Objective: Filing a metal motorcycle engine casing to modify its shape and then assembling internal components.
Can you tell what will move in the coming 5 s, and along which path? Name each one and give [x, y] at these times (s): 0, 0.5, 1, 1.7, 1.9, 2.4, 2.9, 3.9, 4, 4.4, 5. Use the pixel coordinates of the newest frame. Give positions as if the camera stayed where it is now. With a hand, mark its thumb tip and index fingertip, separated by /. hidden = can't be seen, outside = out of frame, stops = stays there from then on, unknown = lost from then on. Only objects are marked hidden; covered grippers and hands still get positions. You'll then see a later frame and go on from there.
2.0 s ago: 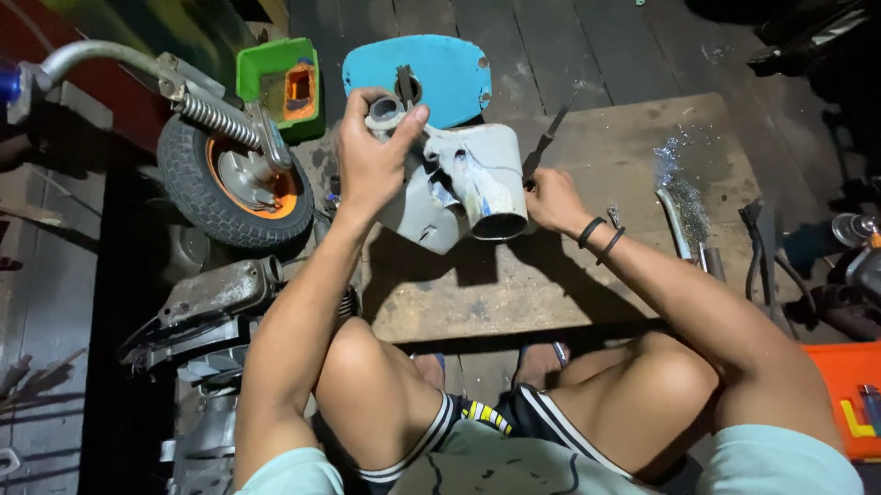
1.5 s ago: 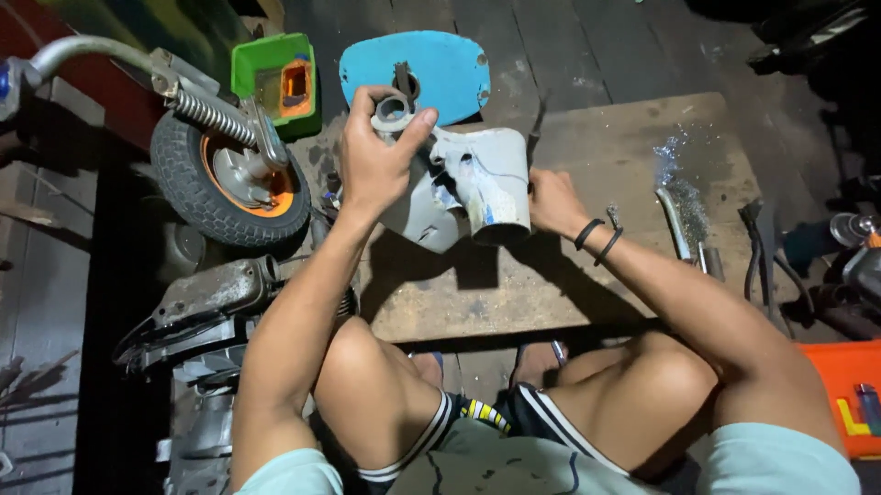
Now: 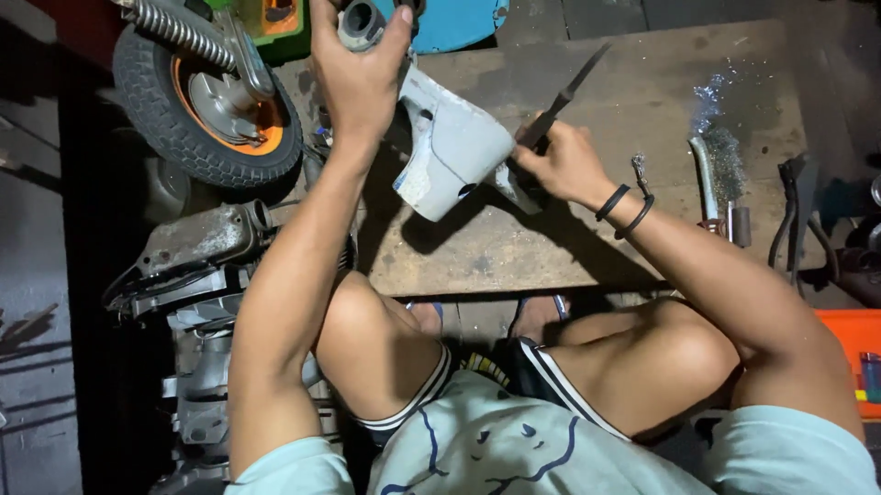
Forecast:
grey cast metal motorcycle casing: [440, 135] [446, 127] [462, 125] [444, 147] [439, 150] [446, 149] [441, 146] [465, 182] [464, 180] [466, 178] [465, 187]
dark flat metal file: [559, 104] [624, 95] [626, 128] [583, 144] [575, 143] [571, 141] [594, 123] [578, 114] [577, 116] [556, 97] [511, 142]
left hand: [405, 18]/outside [408, 29]/outside [405, 52]/[375, 35] [384, 125]/[350, 110] [374, 130]/[349, 119] [436, 199]/[432, 157] [455, 195]/[435, 186] [491, 146]/[492, 133] [486, 122]/[480, 115] [483, 128]/[479, 92] [465, 134]/[449, 86]
right hand: [520, 153]/[522, 146] [570, 118]/[570, 117] [590, 115]/[593, 101] [555, 142]/[560, 120] [556, 141]/[557, 120] [551, 143]/[555, 121] [570, 126]/[579, 91] [581, 122]/[592, 69] [577, 115]/[582, 96] [547, 98]/[555, 98] [505, 133]/[499, 120]

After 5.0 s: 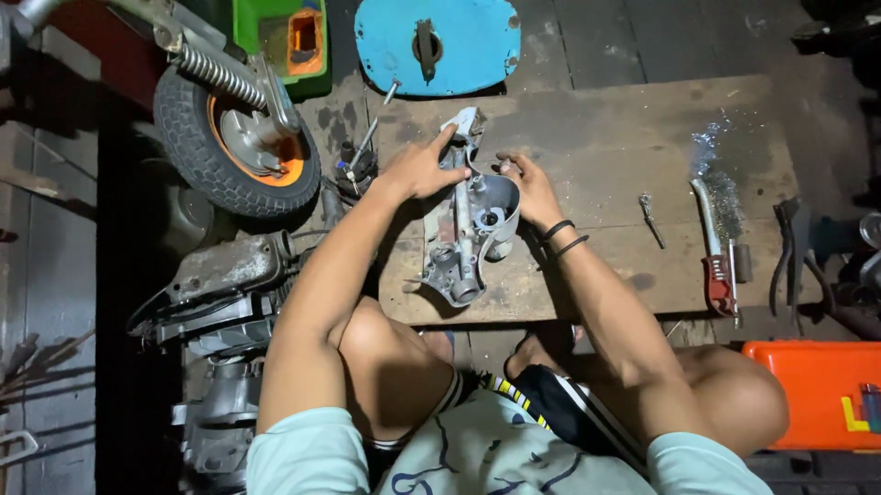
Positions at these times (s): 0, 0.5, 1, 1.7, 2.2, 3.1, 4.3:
dark flat metal file: [511, 179] [499, 186] [500, 180] stops
right hand: [505, 170]/[499, 159] [488, 169]/[485, 170] [495, 165]/[487, 163] [491, 172]/[491, 168] stops

